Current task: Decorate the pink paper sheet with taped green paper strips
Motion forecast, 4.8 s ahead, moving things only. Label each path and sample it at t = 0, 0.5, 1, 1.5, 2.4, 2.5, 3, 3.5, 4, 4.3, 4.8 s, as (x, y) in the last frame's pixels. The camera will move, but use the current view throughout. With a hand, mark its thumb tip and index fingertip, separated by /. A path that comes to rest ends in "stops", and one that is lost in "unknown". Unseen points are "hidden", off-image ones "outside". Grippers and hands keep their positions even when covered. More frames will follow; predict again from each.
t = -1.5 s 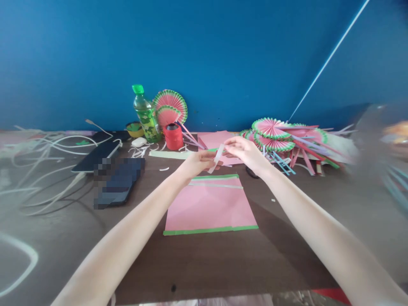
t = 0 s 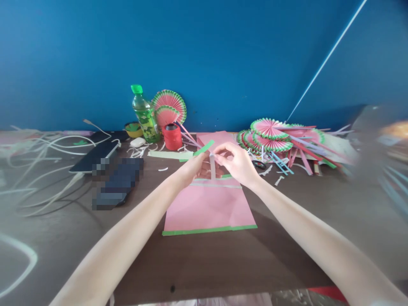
white tape roll: (212, 167) (210, 161) (208, 160) (206, 160) (206, 160) (206, 160) (206, 162) (211, 165) (211, 166) (208, 162) (172, 162)
left hand: (213, 155)/(220, 163) (216, 159)/(219, 158) (216, 157)/(217, 159) (213, 158)/(216, 158) (213, 160)/(216, 157) (212, 160)/(215, 155) (209, 160)/(212, 159) (211, 161)/(219, 161) (211, 161)/(215, 162) (205, 157)/(209, 160) (178, 161)/(178, 161)
right hand: (216, 156)/(214, 156) (217, 155)/(215, 155) (216, 158)/(213, 161) (217, 158)/(214, 160) (217, 158)/(214, 159) (216, 159)/(213, 160) (220, 149)/(223, 149) (228, 144)/(231, 149) (227, 146)/(232, 151) (231, 140)/(237, 147) (217, 155)/(222, 158)

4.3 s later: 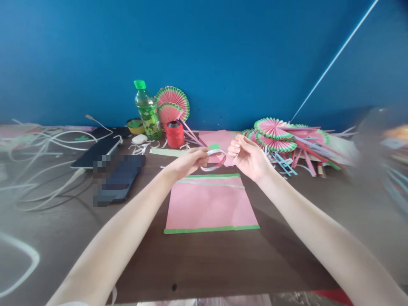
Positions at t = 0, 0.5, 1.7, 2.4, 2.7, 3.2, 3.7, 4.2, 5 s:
white tape roll: (212, 160) (175, 159) (171, 159) stops
short white tape piece: hidden (211, 161) (207, 179) (206, 183) (206, 184) (207, 183) (207, 183) (207, 183) hidden
left hand: (208, 155)/(213, 158) (181, 159)/(181, 159) (196, 178)/(197, 179) (199, 184)/(194, 183) (199, 184)/(195, 183) (199, 184)/(195, 183) (199, 184)/(194, 183) (199, 184)/(192, 183) (184, 166)/(183, 165)
right hand: (236, 138)/(242, 145) (222, 154)/(226, 157) (214, 179)/(218, 180) (216, 185)/(220, 187) (217, 185)/(221, 187) (217, 185)/(220, 186) (216, 185)/(220, 184) (219, 185)/(220, 182) (221, 185)/(225, 183)

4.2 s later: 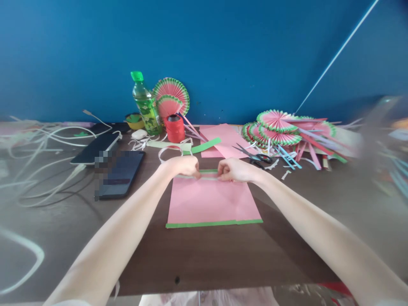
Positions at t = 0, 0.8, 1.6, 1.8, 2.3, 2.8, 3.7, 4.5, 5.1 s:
white tape roll: (171, 154) (171, 156) (183, 152) (194, 157) (193, 157) (198, 161) (198, 161) (198, 156) (170, 161)
pink paper sheet with green edges: (212, 198) (215, 197) (224, 198) (222, 200) (228, 207) (228, 211) stops
long thin pale paper strip: (211, 178) (214, 180) (226, 180) (223, 182) (228, 186) stops
left hand: (200, 179)/(193, 178) (185, 160)/(183, 160) (187, 153)/(184, 154) (192, 158)/(191, 158) (193, 161)/(193, 161) (196, 167)/(195, 166) (201, 163)/(205, 170) (200, 153)/(198, 161) (181, 163)/(181, 161)
right hand: (220, 180)/(221, 176) (223, 180)/(226, 177) (227, 180)/(232, 176) (224, 176)/(228, 175) (225, 186)/(229, 180) (215, 157)/(211, 158) (213, 159)/(213, 161) (221, 153)/(221, 157) (209, 170)/(212, 170)

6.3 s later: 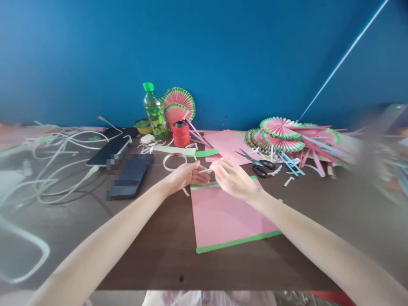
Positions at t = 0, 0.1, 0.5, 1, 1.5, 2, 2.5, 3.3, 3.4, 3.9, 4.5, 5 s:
left hand: (202, 161)/(206, 171) (203, 164)/(207, 175) (206, 179)/(207, 180) (205, 183)/(209, 182) stops
right hand: (218, 171)/(211, 175) (217, 173)/(210, 176) (214, 169)/(215, 170) (209, 178)/(212, 180) (208, 180)/(211, 183) (207, 180)/(212, 183) (207, 180)/(213, 184) (208, 182)/(213, 184) (208, 182)/(213, 184) (208, 183)/(213, 184) (209, 179)/(213, 183) (210, 177)/(212, 182)

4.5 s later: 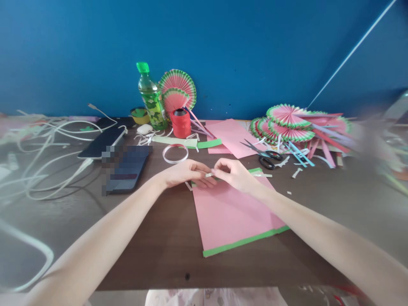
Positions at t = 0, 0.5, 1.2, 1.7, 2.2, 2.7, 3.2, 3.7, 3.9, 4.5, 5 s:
long thin pale paper strip: (237, 175) (237, 174) (235, 171) (235, 169) (213, 173) (212, 173) (213, 173) (215, 172) stops
right hand: (214, 171)/(217, 176) (214, 170)/(217, 175) (214, 171)/(219, 174) (216, 169)/(218, 173) (216, 172)/(219, 175) (216, 171)/(219, 175) (215, 170)/(221, 174) (215, 169)/(223, 171) (215, 167)/(224, 170) (218, 163)/(224, 167) (218, 166)/(225, 168)

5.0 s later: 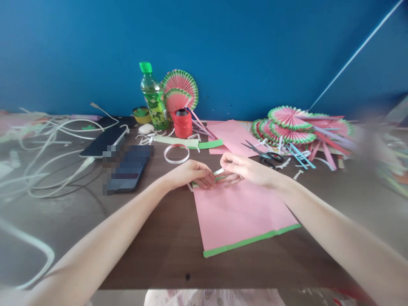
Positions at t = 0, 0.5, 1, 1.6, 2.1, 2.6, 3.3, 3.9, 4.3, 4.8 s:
long thin pale paper strip: (219, 172) (215, 168) (212, 170) (210, 175) (216, 174) (214, 176) stops
left hand: (213, 175)/(216, 181) (214, 166)/(215, 171) (214, 166)/(211, 169) (213, 165)/(211, 169) (215, 172)/(214, 172) (216, 175)/(217, 178) stops
right hand: (220, 166)/(227, 169) (219, 175)/(219, 179) (217, 177)/(216, 181) (215, 178)/(218, 179) (219, 172)/(225, 173) (217, 175)/(222, 174) (216, 174)/(221, 174) (216, 174)/(220, 174) (215, 173)/(221, 174) (217, 177)/(221, 176)

